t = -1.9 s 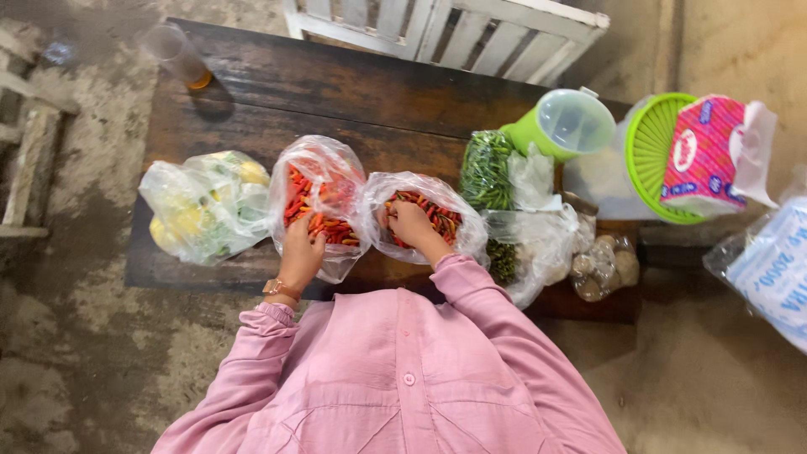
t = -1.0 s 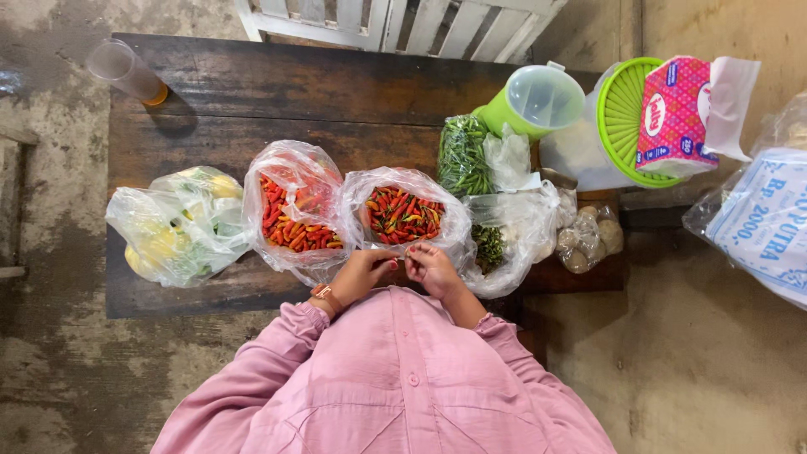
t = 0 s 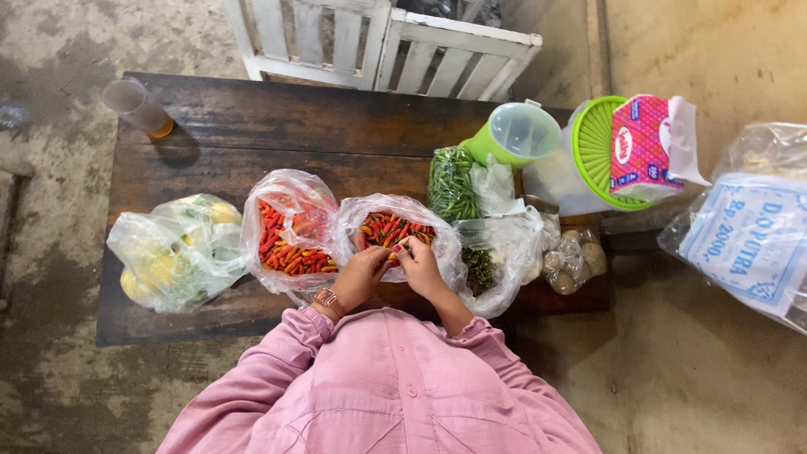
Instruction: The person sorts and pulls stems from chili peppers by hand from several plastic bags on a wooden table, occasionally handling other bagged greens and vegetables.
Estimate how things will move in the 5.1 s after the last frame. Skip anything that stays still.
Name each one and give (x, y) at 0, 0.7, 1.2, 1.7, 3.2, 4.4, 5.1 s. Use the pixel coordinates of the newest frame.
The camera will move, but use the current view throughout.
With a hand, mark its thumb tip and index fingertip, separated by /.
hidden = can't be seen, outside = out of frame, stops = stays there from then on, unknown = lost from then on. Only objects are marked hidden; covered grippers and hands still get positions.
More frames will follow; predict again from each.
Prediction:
orange chili pepper: (393, 253) (390, 232) (418, 256) (460, 293) hidden hidden hidden
yellow chili pepper: hidden (405, 245) (432, 268) hidden hidden hidden hidden
small red chili pepper: hidden hidden hidden hidden hidden (455, 272) (477, 276)
left hand: (390, 262)/(392, 252) (386, 239)/(394, 234) (417, 263)/(422, 258) (458, 302)/(464, 301) (398, 259)/(401, 244) (452, 272)/(454, 270) (474, 277)/(476, 273)
right hand: (398, 245)/(397, 251) (430, 237)/(426, 245) (442, 258)/(432, 262) (473, 300)/(470, 305) (426, 250)/(427, 247) (460, 271)/(456, 271) (489, 272)/(492, 265)

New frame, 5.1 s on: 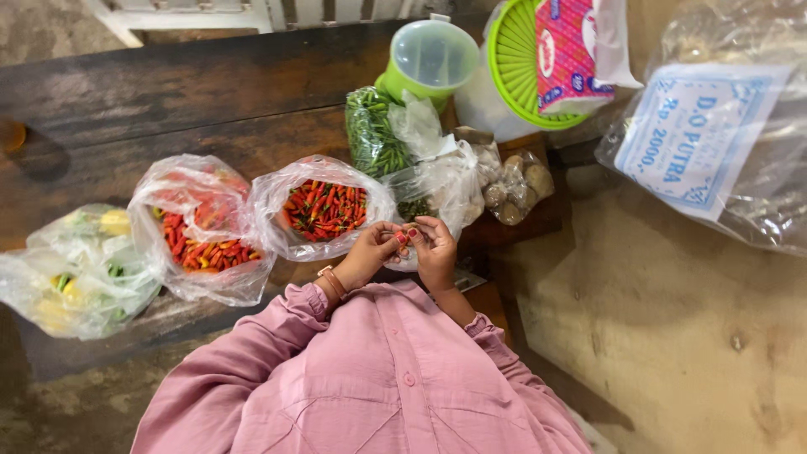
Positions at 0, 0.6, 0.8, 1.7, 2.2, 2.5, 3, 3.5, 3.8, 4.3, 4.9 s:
small red chili pepper: (402, 236) (404, 246) (348, 228) hidden hidden hidden hidden hidden hidden hidden hidden
small red chili pepper: hidden hidden hidden hidden (344, 217) (374, 216) (418, 226) (432, 247) (426, 242) (412, 225) (410, 223)
left hand: (400, 237)/(403, 231) (405, 249)/(407, 242) (347, 235)/(353, 228) (220, 247)/(198, 230) (337, 221)/(340, 206) (370, 217)/(371, 210) (411, 220)/(415, 221) (432, 250)/(432, 245) (424, 240)/(424, 237) (410, 226)/(411, 223) (408, 227)/(410, 224)
right hand: (413, 230)/(416, 221) (429, 237)/(429, 230) (429, 233)/(427, 224) (337, 211)/(339, 206) (355, 216)/(351, 210) (381, 216)/(379, 214) (425, 229)/(423, 224) (440, 247)/(438, 246) (436, 242)/(432, 242) (425, 229)/(419, 226) (418, 224)/(419, 222)

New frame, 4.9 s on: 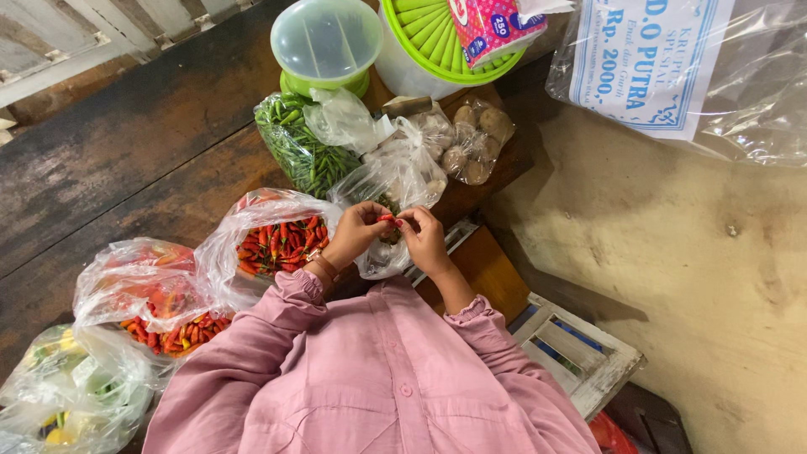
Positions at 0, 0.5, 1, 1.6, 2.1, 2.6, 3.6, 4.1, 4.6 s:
small red chili pepper: (390, 219) (389, 230) (252, 280) hidden hidden hidden hidden hidden hidden
red-orange chili pepper: hidden hidden hidden hidden hidden (280, 251) (283, 259) (291, 263) (263, 273)
left hand: (389, 221)/(390, 216) (391, 235)/(391, 230) (265, 279)/(265, 269) (192, 308)/(156, 306) (238, 290)/(214, 276) (276, 254)/(269, 242) (279, 275)/(273, 263) (283, 268)/(288, 258) (267, 273)/(267, 263)
right hand: (398, 221)/(399, 218) (404, 227)/(402, 232) (361, 211)/(362, 210) (290, 241)/(281, 236) (280, 233)/(280, 229) (290, 251)/(288, 245) (291, 245)/(287, 244) (298, 259)/(296, 258) (384, 131)/(388, 118)

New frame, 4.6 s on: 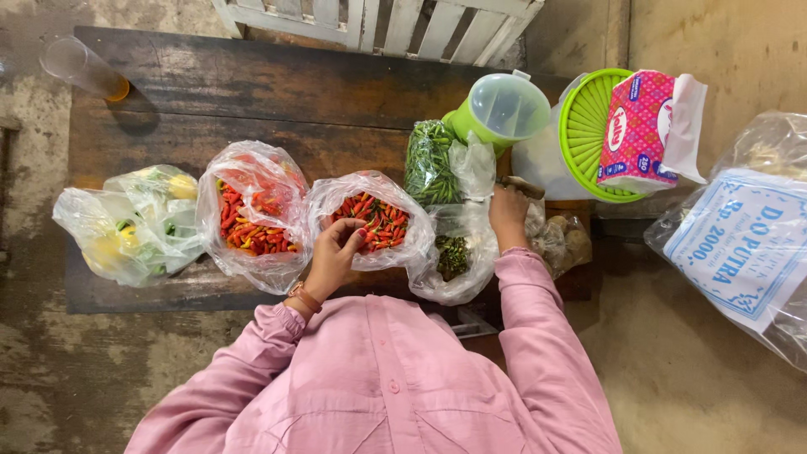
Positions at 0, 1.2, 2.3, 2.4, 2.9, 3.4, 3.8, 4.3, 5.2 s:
red-orange chili pepper: (359, 231) (445, 255) (442, 261) (445, 261) (450, 250) (423, 238) (241, 226) hidden hidden
left hand: (363, 232)/(367, 226) (441, 255)/(443, 246) (438, 260)/(440, 253) (440, 260)/(442, 254) (445, 248)/(447, 243) (418, 237)/(421, 231) (247, 229)/(245, 220) (304, 233)/(303, 219) (427, 266)/(432, 264)
right hand: (492, 196)/(501, 189) (456, 255)/(451, 257) (452, 254)/(448, 253) (457, 254)/(453, 253) (460, 259)/(456, 254) (465, 254)/(465, 252) (429, 235)/(428, 231) (380, 225)/(379, 223) (446, 273)/(445, 271)

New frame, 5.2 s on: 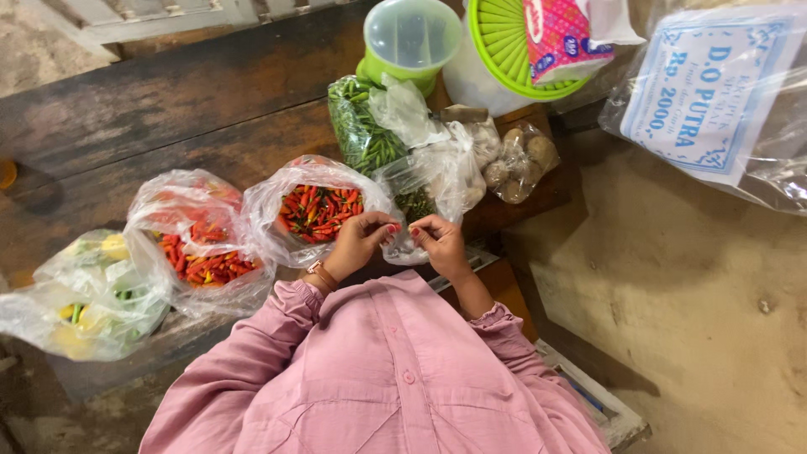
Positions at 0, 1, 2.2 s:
small red chili pepper: hidden (336, 225) (377, 211)
left hand: (391, 229)/(397, 226) (257, 248)/(253, 237) (372, 217)/(372, 206)
right hand: (414, 229)/(412, 227) (340, 232)/(339, 226) (393, 214)/(389, 212)

